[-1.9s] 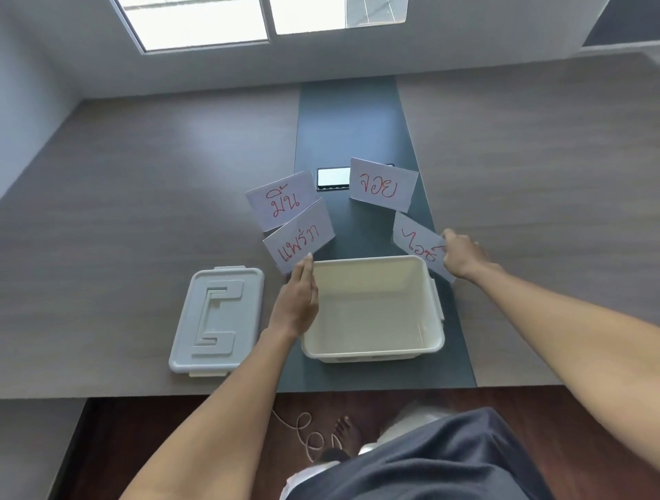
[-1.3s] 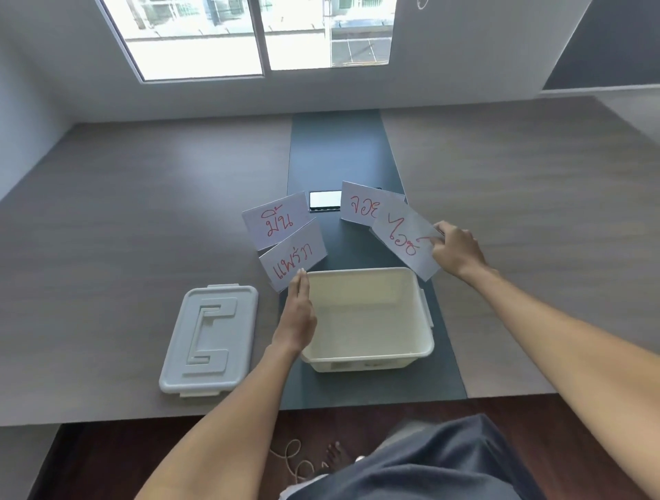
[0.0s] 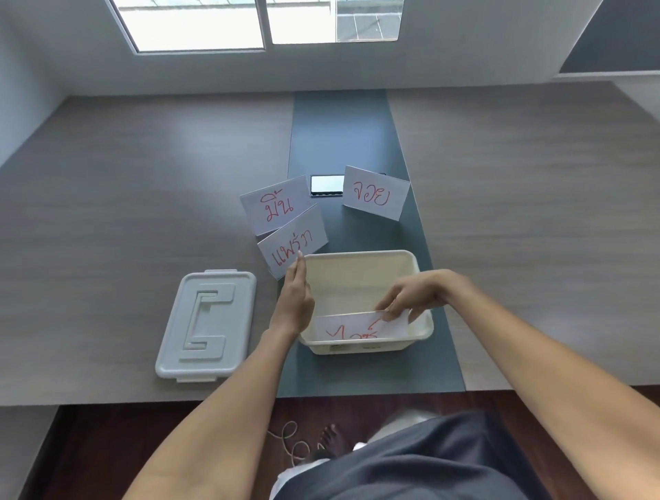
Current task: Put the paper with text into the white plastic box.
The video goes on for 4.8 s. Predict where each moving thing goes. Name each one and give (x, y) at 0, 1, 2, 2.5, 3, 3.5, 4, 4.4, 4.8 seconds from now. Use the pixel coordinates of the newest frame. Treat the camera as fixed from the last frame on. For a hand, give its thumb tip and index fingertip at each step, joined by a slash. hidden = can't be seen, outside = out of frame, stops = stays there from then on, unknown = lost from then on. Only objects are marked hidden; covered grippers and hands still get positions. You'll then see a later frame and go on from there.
white paper card with red text แพรวา: (293, 242) (293, 242) (306, 229) (344, 192) (365, 219) (365, 286) (363, 324) (360, 335) (368, 335)
right hand: (388, 319)/(374, 319) (341, 217)/(333, 217) (324, 215)/(318, 220) (368, 181)/(364, 186) (393, 199)/(389, 211) (394, 264)/(384, 267) (393, 308)/(379, 309) (389, 324)/(389, 334) (370, 288)/(366, 295)

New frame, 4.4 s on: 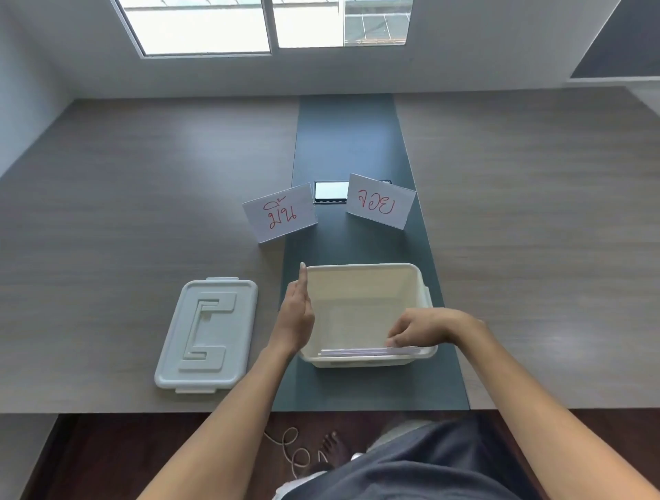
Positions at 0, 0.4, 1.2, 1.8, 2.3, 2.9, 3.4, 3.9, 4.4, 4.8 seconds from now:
white paper card with red text จอย: (379, 201) (379, 201) (379, 201) (378, 190) (386, 202) (386, 199) (376, 277) (368, 340) stops
right hand: (391, 341)/(391, 350) (372, 302)/(368, 310) (391, 210)/(389, 190) (404, 204)/(397, 202) (410, 212)/(398, 206) (424, 198)/(410, 196) (409, 268)/(392, 269) (399, 326)/(383, 325) (375, 310)/(377, 321) (335, 212)/(328, 216)

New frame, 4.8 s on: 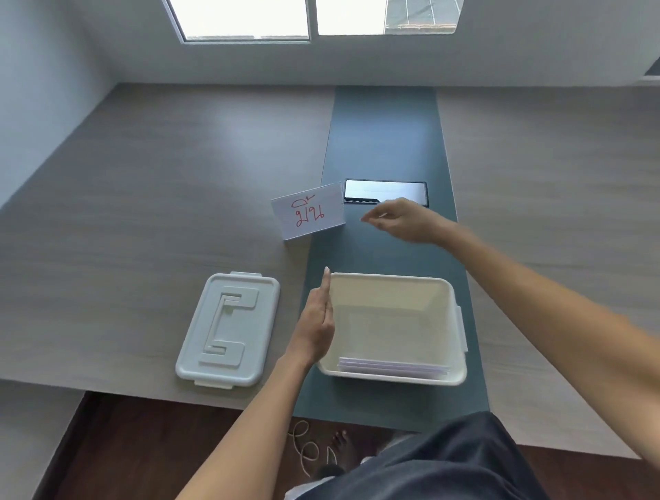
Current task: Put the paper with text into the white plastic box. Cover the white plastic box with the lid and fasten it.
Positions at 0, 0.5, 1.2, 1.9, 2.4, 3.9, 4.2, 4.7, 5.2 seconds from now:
white paper card with red text มิ้น: (308, 210) (308, 210) (321, 216) (379, 193) (408, 248) (397, 362) stops
left hand: (336, 294)/(329, 267) (335, 299)/(330, 268) (333, 301)/(331, 268) (333, 299)/(329, 269) (336, 298)/(332, 269) (334, 297)/(334, 271) (305, 276)/(293, 253) (196, 330)/(170, 317) (190, 367)/(180, 370)
right hand: (372, 222)/(363, 224) (344, 187)/(336, 175) (350, 204)/(339, 205) (413, 180)/(402, 180) (456, 240)/(441, 241) (411, 282)/(395, 285) (375, 252)/(373, 226) (287, 256)/(282, 228) (243, 284)/(244, 262)

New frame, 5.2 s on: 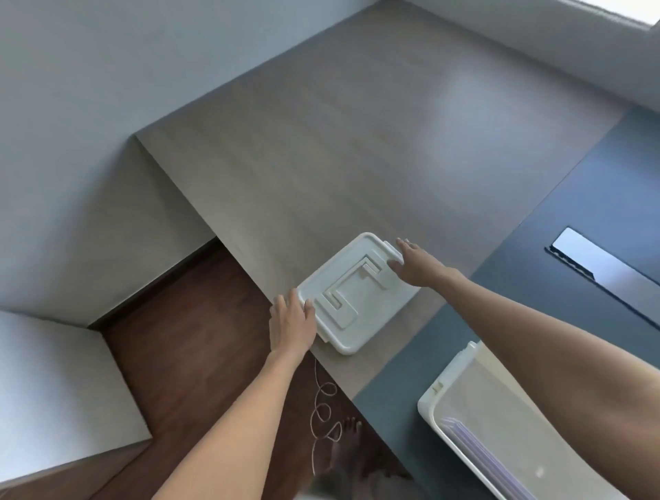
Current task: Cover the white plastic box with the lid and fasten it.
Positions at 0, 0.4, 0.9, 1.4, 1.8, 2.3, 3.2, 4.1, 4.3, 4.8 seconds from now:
white plastic lid with handle: (357, 292) (358, 289) (360, 291) (429, 259) (536, 327) (571, 426) (538, 450) (541, 446) stops
white plastic box: (516, 433) (516, 433) (516, 433) (516, 433) (516, 433) (516, 433) (516, 433) (516, 433) (516, 433) (500, 442)
left hand: (308, 301)/(297, 295) (308, 309)/(311, 311) (307, 308)/(307, 305) (352, 251)/(347, 242) (445, 275)/(442, 265) (487, 336)/(487, 328) (469, 354)/(464, 342) (475, 348)/(467, 358) (470, 350)/(465, 357) (480, 342)/(470, 355)
right hand: (390, 261)/(400, 240) (403, 260)/(398, 259) (401, 259)/(403, 264) (497, 234)/(500, 242) (634, 346)/(629, 343) outside outside outside/(601, 484) outside/(616, 496) (642, 487)/(635, 489)

